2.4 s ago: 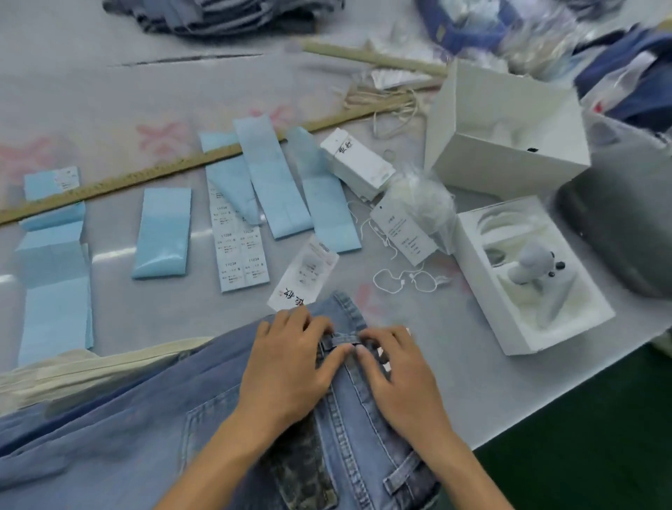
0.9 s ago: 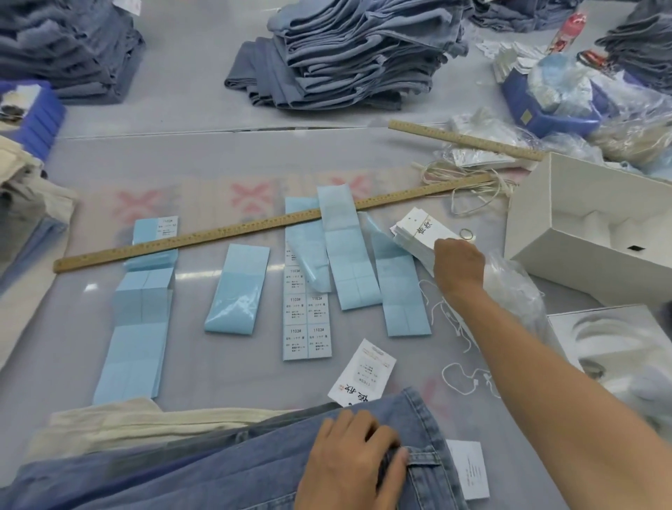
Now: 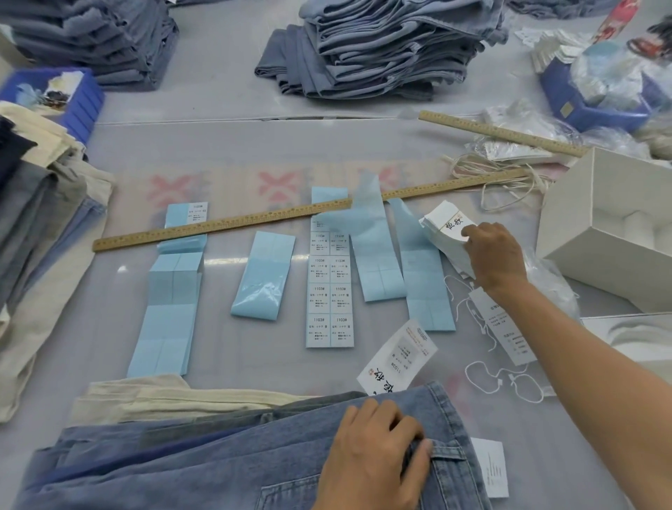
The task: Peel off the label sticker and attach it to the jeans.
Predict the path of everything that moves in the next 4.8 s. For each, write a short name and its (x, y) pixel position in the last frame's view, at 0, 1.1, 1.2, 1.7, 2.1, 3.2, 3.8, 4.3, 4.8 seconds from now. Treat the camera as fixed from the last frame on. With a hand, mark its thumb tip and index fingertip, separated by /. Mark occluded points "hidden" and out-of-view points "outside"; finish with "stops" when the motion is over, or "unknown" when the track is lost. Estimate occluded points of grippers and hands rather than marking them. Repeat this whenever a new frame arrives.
blue backing strip with white labels: (331, 279) (331, 279) (331, 279) (331, 279) (329, 274) (322, 260) (320, 257) (325, 266) (326, 266)

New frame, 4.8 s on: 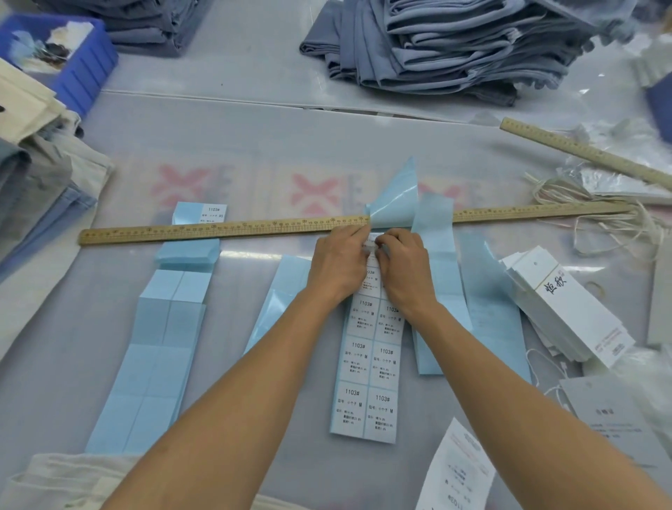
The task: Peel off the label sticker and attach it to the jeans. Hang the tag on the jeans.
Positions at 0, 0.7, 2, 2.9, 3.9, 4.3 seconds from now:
small white label sticker: (373, 243) (376, 248) (374, 261) (457, 263) outside outside
blue backing strip with white labels: (375, 321) (375, 325) (378, 337) (376, 336) (373, 348) (373, 348)
left hand: (364, 248)/(370, 225) (370, 231)/(371, 244) (369, 243)/(371, 244) (363, 241)/(362, 250) outside outside
right hand: (384, 250)/(382, 243) (392, 256)/(392, 249) (387, 249)/(391, 245) (481, 282)/(483, 282) outside outside

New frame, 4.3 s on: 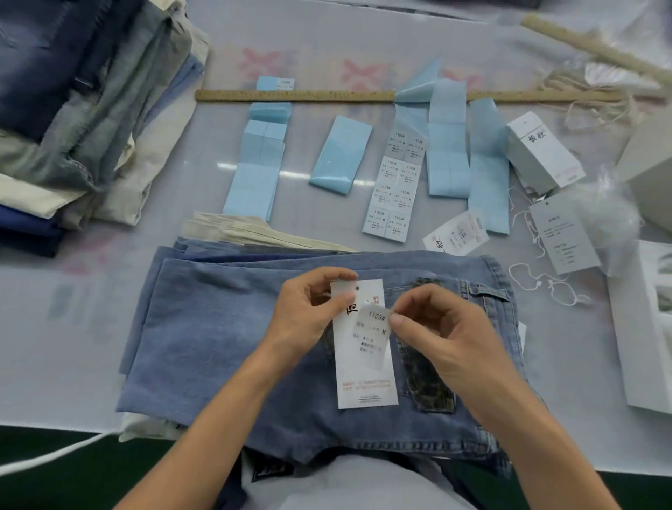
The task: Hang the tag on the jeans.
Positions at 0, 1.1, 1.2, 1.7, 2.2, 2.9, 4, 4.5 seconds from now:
white hang tag with black calligraphy: (362, 344) (368, 331) (367, 329) (399, 281) (408, 294) (413, 292) (417, 322) (404, 321)
small white label sticker: (371, 330) (372, 334) (370, 333) (402, 283) (409, 293) (416, 293) (419, 326) (408, 323)
white tag string: (527, 277) (527, 277) (527, 277) (527, 277) (529, 280) (581, 261) (488, 270) (481, 269)
left hand: (351, 296)/(355, 278) (374, 309)/(367, 258) (374, 304)/(363, 252) (396, 275)/(394, 258) (411, 291)/(407, 273) (421, 259)/(419, 268) (418, 298)/(431, 287) (407, 283)/(399, 249)
right hand: (386, 318)/(392, 318) (376, 312)/(401, 287) (375, 308)/(381, 293) (447, 285)/(455, 253) (539, 286)/(535, 281) (581, 245)/(584, 241) (418, 300)/(419, 283) (424, 294)/(426, 291)

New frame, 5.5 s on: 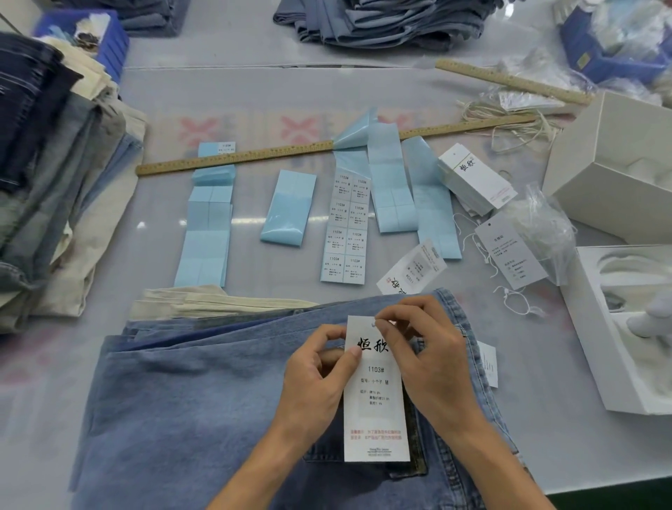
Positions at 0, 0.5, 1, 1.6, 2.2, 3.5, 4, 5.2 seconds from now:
white hang tag with black calligraphy: (375, 390) (376, 389) (367, 393) (373, 417) (487, 471) (430, 415) (431, 416) (501, 433)
small white label sticker: (375, 389) (375, 388) (366, 391) (375, 412) (487, 462) (436, 414) (432, 416) hidden
white tag string: (386, 323) (382, 327) (378, 325) (378, 339) (490, 350) (474, 362) (451, 336) (457, 332)
left hand: (360, 348)/(356, 337) (360, 344)/(359, 335) (355, 332)/(367, 321) (369, 330)/(362, 316) (471, 338)/(477, 331) (437, 326)/(443, 329) (435, 325)/(442, 324) (439, 302)/(439, 304)
right hand: (380, 323)/(379, 320) (381, 328)/(383, 324) (375, 335)/(377, 320) (381, 337)/(379, 328) (478, 353)/(470, 346) (450, 338)/(454, 338) (447, 333)/(450, 333) (485, 372)/(486, 386)

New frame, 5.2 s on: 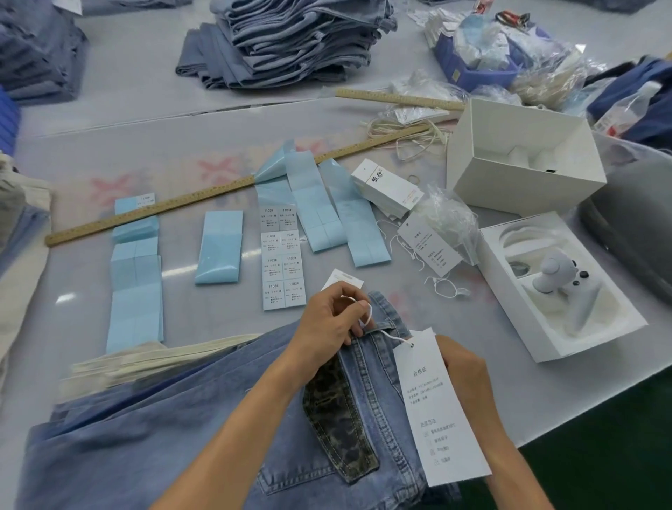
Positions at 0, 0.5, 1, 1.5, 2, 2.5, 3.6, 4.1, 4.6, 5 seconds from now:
white hang tag with black calligraphy: (437, 408) (415, 402) (372, 408) (375, 409) (378, 414) (380, 416) (375, 413) (366, 422) (331, 396) (308, 408)
small white label sticker: hidden hidden (374, 404) (375, 404) (378, 408) (379, 411) (374, 411) (369, 420) (336, 395) (306, 405)
white tag string: (380, 327) (369, 316) (353, 320) (366, 328) (373, 334) (370, 333) (366, 333) (359, 336) (350, 338) (350, 338)
left hand: (365, 304)/(365, 306) (362, 299)/(362, 301) (360, 311)/(362, 312) (359, 318)/(362, 320) (366, 330)/(369, 328) (364, 330)/(362, 334) (364, 333)/(361, 334) (372, 333)/(360, 321) (332, 363)/(338, 326) (340, 359)/(332, 333)
right hand: (416, 357)/(416, 370) (390, 345)/(381, 328) (366, 337)/(359, 325) (375, 329)/(374, 320) (376, 327)/(377, 322) (374, 329)/(374, 324) (371, 333)/(367, 329) (373, 338)/(371, 333) (361, 380)/(362, 380) (335, 390)/(331, 388)

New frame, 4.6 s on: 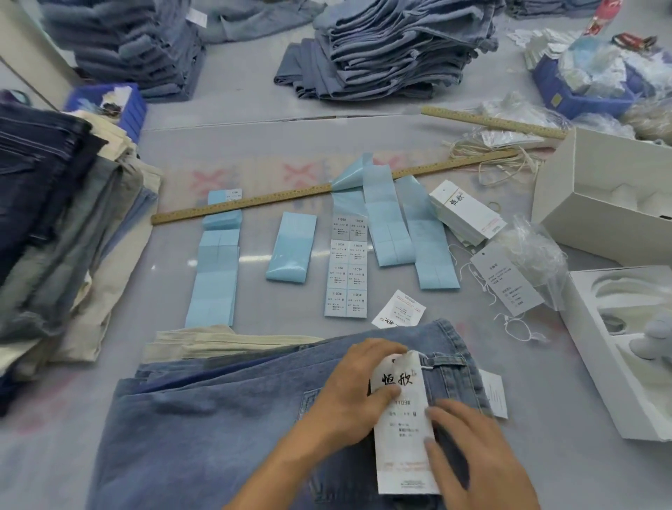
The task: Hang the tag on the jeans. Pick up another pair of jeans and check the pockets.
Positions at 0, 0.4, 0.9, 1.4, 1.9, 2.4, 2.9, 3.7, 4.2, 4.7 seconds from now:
white hang tag with black calligraphy: (403, 424) (381, 431) (332, 424) (302, 400) (302, 400) (302, 400) (302, 400) (302, 400) (302, 400) hidden
small white label sticker: (403, 423) (371, 425) (333, 428) (324, 411) (316, 396) (316, 396) (316, 396) (316, 396) (316, 396) hidden
dark navy folded jeans: (37, 174) (37, 174) (37, 174) (37, 174) (37, 174) (37, 174) outside outside (203, 208) outside
left hand: (395, 386)/(406, 350) (405, 384)/(397, 355) (319, 368)/(311, 344) (302, 356)/(306, 348) (300, 358)/(306, 349) (279, 348)/(284, 347) outside outside (132, 130)/(147, 112) (216, 426)/(222, 392)
right hand: (432, 413)/(428, 412) (406, 418)/(398, 414) (352, 410)/(361, 405) (323, 361)/(330, 352) (324, 359)/(332, 361) (327, 363)/(336, 358) (296, 353)/(302, 366) (157, 413)/(109, 415) (448, 271)/(418, 241) (481, 398)/(486, 356)

